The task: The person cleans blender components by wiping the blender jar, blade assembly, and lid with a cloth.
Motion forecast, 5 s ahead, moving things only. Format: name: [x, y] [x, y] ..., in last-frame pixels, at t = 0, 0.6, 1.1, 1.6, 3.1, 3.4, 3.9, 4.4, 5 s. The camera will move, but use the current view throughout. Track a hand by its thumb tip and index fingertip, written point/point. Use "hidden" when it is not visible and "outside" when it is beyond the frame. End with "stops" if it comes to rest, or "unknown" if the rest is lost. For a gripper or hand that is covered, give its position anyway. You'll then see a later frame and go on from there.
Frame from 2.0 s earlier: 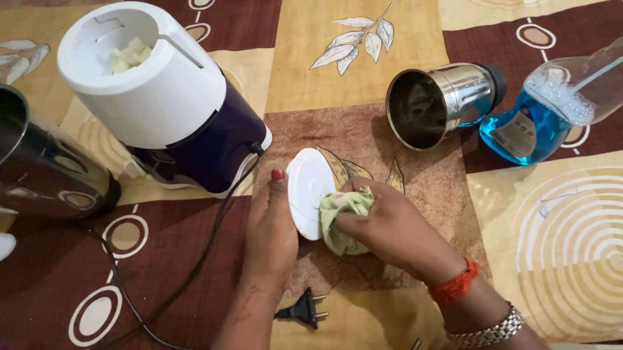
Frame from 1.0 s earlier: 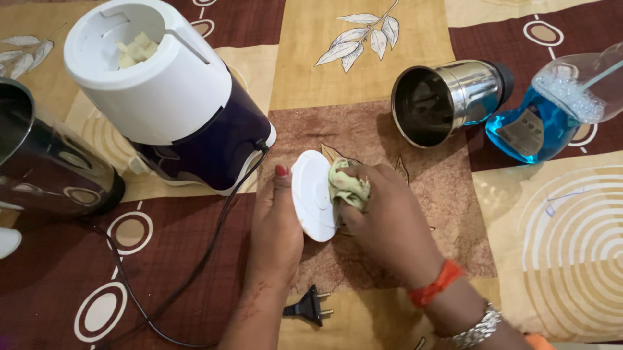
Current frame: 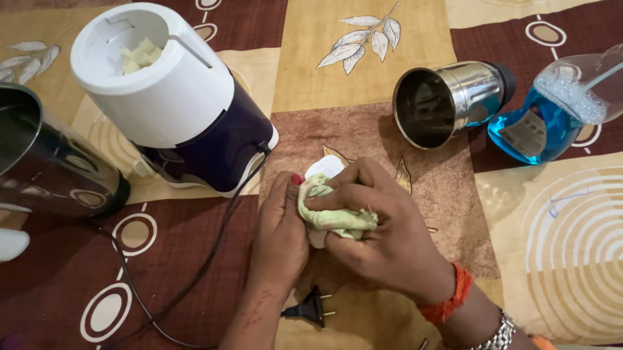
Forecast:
round white plastic lid: [324, 190] [324, 203] [328, 204] [321, 202] [333, 202] [329, 183] [329, 180] [320, 199] [322, 195]
light green cloth: [333, 210] [348, 191] [358, 181] [338, 207] [366, 175] [371, 165] [375, 163] [368, 173] [359, 185]
left hand: [296, 174]/[316, 194] [301, 177]/[323, 190] [309, 177]/[332, 187] [303, 172]/[318, 191] [324, 178]/[337, 202] [344, 194]/[331, 205] [341, 194]/[323, 194] [351, 211]/[318, 211] [313, 215]/[331, 180]
right hand: [331, 235]/[315, 204] [344, 208]/[327, 178] [349, 196]/[345, 171] [336, 225]/[322, 199] [366, 187]/[361, 161] [362, 175]/[360, 156] [371, 177]/[363, 145] [368, 187]/[351, 158] [360, 206]/[347, 179]

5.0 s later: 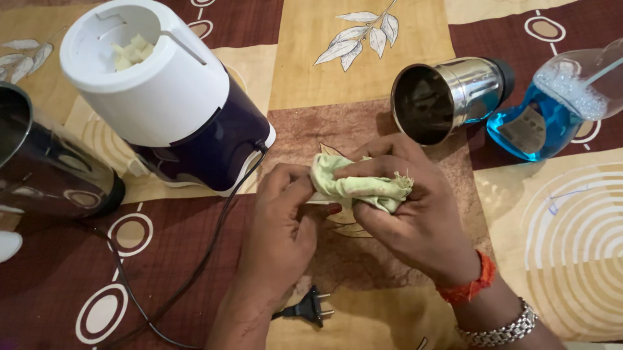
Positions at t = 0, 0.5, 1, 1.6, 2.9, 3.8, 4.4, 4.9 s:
round white plastic lid: [319, 195] [315, 185] [281, 187] [306, 176] [309, 188] [311, 187] [296, 171] [311, 187]
light green cloth: [357, 185] [371, 177] [341, 194] [348, 179] [351, 185] [354, 192] [324, 209] [350, 193]
left hand: [311, 215]/[328, 179] [307, 199]/[310, 174] [294, 177]/[269, 161] [304, 176]/[291, 143] [313, 173]/[285, 136] [300, 168]/[290, 156] [288, 169]/[282, 145] [308, 178]/[292, 146]
right hand: [358, 206]/[345, 179] [369, 190]/[360, 176] [338, 212]/[323, 184] [339, 194]/[335, 164] [338, 199]/[333, 171] [343, 210]/[346, 182] [321, 231]/[315, 202] [341, 212]/[340, 183]

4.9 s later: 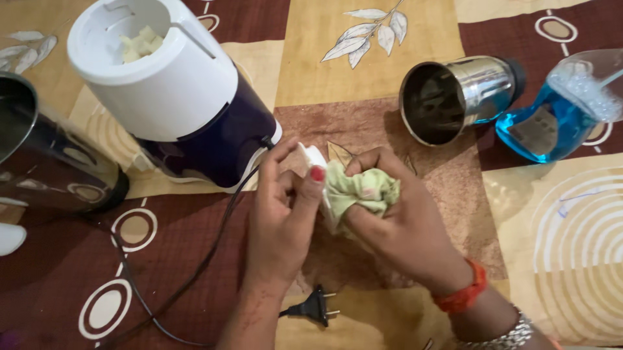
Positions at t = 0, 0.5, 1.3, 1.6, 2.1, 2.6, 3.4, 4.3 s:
round white plastic lid: [319, 183] [314, 176] [318, 193] [298, 192] [321, 192] [308, 186] [311, 181] [304, 184]
light green cloth: [358, 190] [360, 179] [358, 190] [343, 225] [361, 187] [355, 209] [354, 195] [347, 217]
left hand: [317, 173]/[300, 141] [323, 173]/[294, 142] [305, 167]/[306, 152] [266, 159]/[287, 153] [312, 169]/[307, 160] [290, 163]/[304, 164] [309, 163]/[295, 139] [284, 160]/[291, 144]
right hand: [349, 209]/[348, 179] [349, 201]/[345, 166] [348, 213]/[338, 180] [343, 260]/[325, 233] [353, 207]/[341, 175] [350, 234]/[343, 205] [346, 214]/[342, 189] [343, 243]/[334, 218]

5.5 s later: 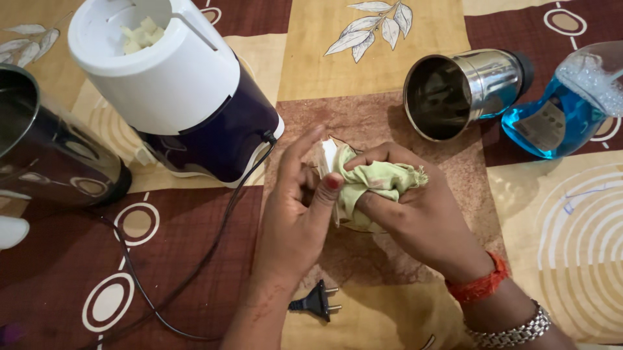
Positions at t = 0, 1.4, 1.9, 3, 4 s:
round white plastic lid: [329, 175] [323, 178] [294, 177] [328, 171] [313, 166]
light green cloth: [372, 181] [371, 181] [379, 178] [346, 222] [338, 187]
left hand: [337, 179]/[322, 132] [331, 171]/[316, 132] [258, 161]/[280, 137] [306, 166]/[319, 149] [303, 169]/[315, 152]
right hand: [361, 196]/[353, 171] [358, 199]/[349, 176] [367, 198]/[357, 177] [343, 188]/[317, 197] [336, 206]/[321, 174]

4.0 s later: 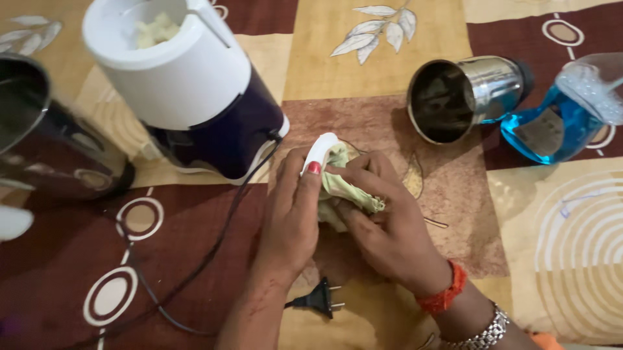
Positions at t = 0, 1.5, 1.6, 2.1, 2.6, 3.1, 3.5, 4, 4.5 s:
round white plastic lid: [320, 165] [312, 181] [319, 181] [324, 186] [331, 188] [336, 178] [327, 173] [340, 173] [342, 174]
light green cloth: [345, 187] [370, 193] [370, 189] [355, 188] [350, 200] [359, 178] [386, 169] [359, 186] [393, 185]
left hand: [312, 167]/[323, 151] [278, 157]/[299, 147] [287, 160]/[305, 145] [296, 162]/[324, 157] [303, 164]/[322, 158] [309, 162]/[329, 158] [294, 155]/[322, 154] [320, 161]/[335, 154] [320, 159]/[339, 151]
right hand: [342, 205]/[329, 173] [378, 173]/[353, 167] [372, 177]/[360, 174] [359, 193]/[354, 177] [349, 218]/[343, 201] [359, 193]/[354, 165] [390, 166]/[374, 160] [359, 191]/[365, 172] [399, 164]/[378, 172]

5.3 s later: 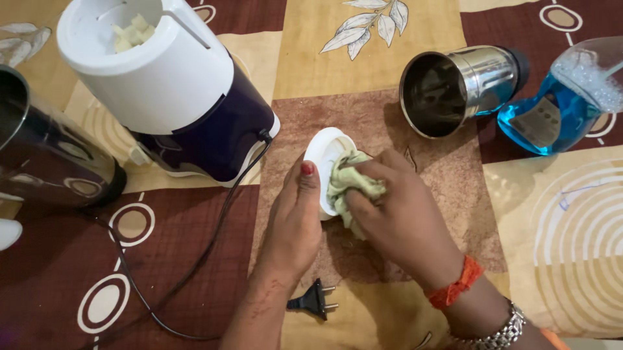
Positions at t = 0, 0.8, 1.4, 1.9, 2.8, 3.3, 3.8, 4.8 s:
round white plastic lid: [329, 172] [327, 174] [333, 174] [357, 169] [325, 172] [329, 168] stops
light green cloth: [352, 185] [373, 181] [357, 178] [372, 235] [346, 180] [353, 170] [361, 168] [356, 177]
left hand: [305, 162]/[327, 147] [300, 163]/[320, 156] [320, 169]/[333, 144] [341, 181]/[355, 149] [310, 168]/[331, 158] [317, 168]/[335, 162] [301, 162]/[323, 159] [316, 163]/[335, 162]
right hand: [351, 193]/[350, 173] [375, 172]/[363, 168] [358, 182]/[366, 162] [359, 200]/[345, 208] [343, 202]/[333, 175] [350, 187]/[345, 159] [363, 186]/[358, 160] [353, 194]/[359, 168]

